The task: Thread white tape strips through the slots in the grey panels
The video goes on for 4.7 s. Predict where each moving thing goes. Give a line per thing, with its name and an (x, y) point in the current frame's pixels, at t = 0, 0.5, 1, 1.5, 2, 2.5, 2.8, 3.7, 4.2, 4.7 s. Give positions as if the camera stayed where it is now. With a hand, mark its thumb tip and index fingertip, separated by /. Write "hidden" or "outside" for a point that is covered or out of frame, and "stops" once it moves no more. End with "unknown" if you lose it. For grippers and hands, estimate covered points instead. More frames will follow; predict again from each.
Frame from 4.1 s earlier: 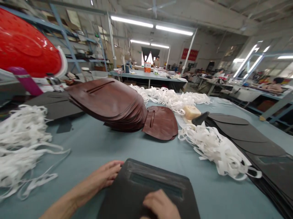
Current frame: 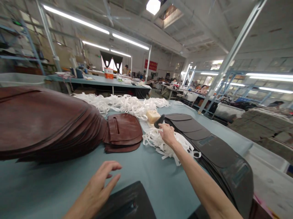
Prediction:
wide white tape strip: hidden (156, 133) (130, 132) (91, 191) outside (87, 216) (89, 214) (87, 216) outside outside
left hand: (117, 175)/(119, 168) (157, 129)/(155, 128) (128, 133)/(128, 133) (102, 180)/(105, 174) outside outside outside outside outside outside
right hand: (161, 130)/(159, 128) (160, 142)/(158, 141) (162, 146)/(161, 140) (106, 181)/(112, 187) (126, 198)/(132, 203) (131, 188)/(135, 194) (132, 187)/(135, 193) (134, 187)/(132, 188) outside outside

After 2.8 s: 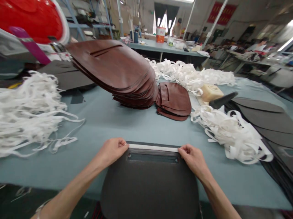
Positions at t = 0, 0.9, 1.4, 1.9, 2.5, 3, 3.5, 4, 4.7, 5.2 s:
wide white tape strip: (153, 148) (153, 148) (147, 147) stops
narrow white tape strip: hidden hidden hidden hidden hidden hidden (43, 147) (76, 135) (133, 161) (146, 161)
left hand: (128, 145)/(126, 150) (126, 148)/(129, 142) (123, 147)/(128, 145) (125, 145)/(128, 145) (125, 150)/(132, 145) (123, 153)/(132, 144) (83, 136)/(84, 128) (96, 149)/(104, 146) (123, 164)/(125, 166) (121, 158)/(122, 162)
right hand: (180, 149)/(180, 154) (180, 150)/(179, 149) (139, 147)/(134, 140) (137, 146)/(133, 144) (144, 150)/(140, 149) (166, 158)/(163, 154) (154, 153)/(155, 147) (107, 149)/(101, 147) (144, 159)/(146, 163) (168, 163)/(169, 165)

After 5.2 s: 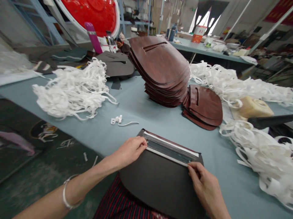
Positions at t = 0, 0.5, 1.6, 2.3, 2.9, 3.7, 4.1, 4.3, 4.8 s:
grey slotted panel: (161, 176) (161, 176) (161, 176) (161, 169) (157, 162) (156, 170) (155, 171) (157, 166) (162, 152)
wide white tape strip: (170, 144) (170, 144) (170, 144) (168, 140) (169, 138) (171, 142) (171, 141) (173, 143) (143, 170)
narrow white tape strip: (167, 156) (168, 155) (162, 154) (160, 148) (160, 142) (166, 149) (166, 150) (166, 149) (168, 158)
left hand: (147, 145)/(146, 149) (144, 143)/(144, 146) (142, 156)/(158, 149) (146, 138)/(144, 125) (146, 136)/(147, 131) (146, 141)/(151, 137) (150, 148)/(153, 138) (152, 171)/(154, 144) (150, 128)/(153, 122)
right hand: (189, 167)/(188, 169) (193, 166)/(192, 170) (197, 167)/(195, 171) (165, 149)/(163, 153) (167, 146)/(166, 148) (186, 178)/(180, 167) (186, 179)/(180, 170) (189, 177)/(182, 171) (144, 169)/(137, 168)

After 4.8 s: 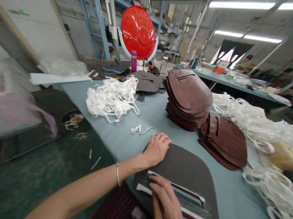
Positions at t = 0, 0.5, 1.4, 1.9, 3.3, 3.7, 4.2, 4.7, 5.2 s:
wide white tape strip: (149, 191) (165, 201) stops
narrow white tape strip: (177, 186) (167, 181) stops
crinkled white tape strip: (136, 130) (150, 138) (168, 154) (168, 157) (171, 157) (175, 157) (190, 171) (180, 172) (170, 173)
curled white tape strip: (146, 131) hidden hidden (163, 147) (185, 155) (164, 143) (146, 126) (144, 122) (142, 118)
left hand: (167, 146)/(171, 142) (147, 139)/(150, 137) (163, 145)/(162, 146) (149, 122)/(150, 125) (174, 151)/(172, 155) (166, 138)/(162, 142) (152, 126)/(151, 121) unknown
right hand: (157, 191)/(150, 186) (153, 140)/(150, 137) (178, 165)/(174, 165) (189, 181)/(183, 177) (170, 165)/(168, 169) (199, 178)/(196, 182) (215, 190)/(210, 186) unknown

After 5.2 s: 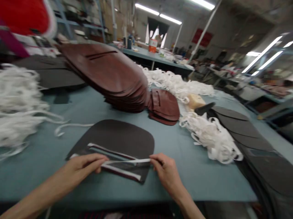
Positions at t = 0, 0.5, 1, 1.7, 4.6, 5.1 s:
crinkled white tape strip: (128, 162) (112, 170) (104, 167) (104, 165) hidden hidden
left hand: (106, 158)/(108, 158) (86, 162)/(88, 161) (77, 155)/(79, 158) (79, 153)/(77, 155) unknown
right hand: (152, 161)/(148, 160) (139, 172)/(140, 179) (130, 173)/(132, 179) (128, 171)/(132, 178) unknown

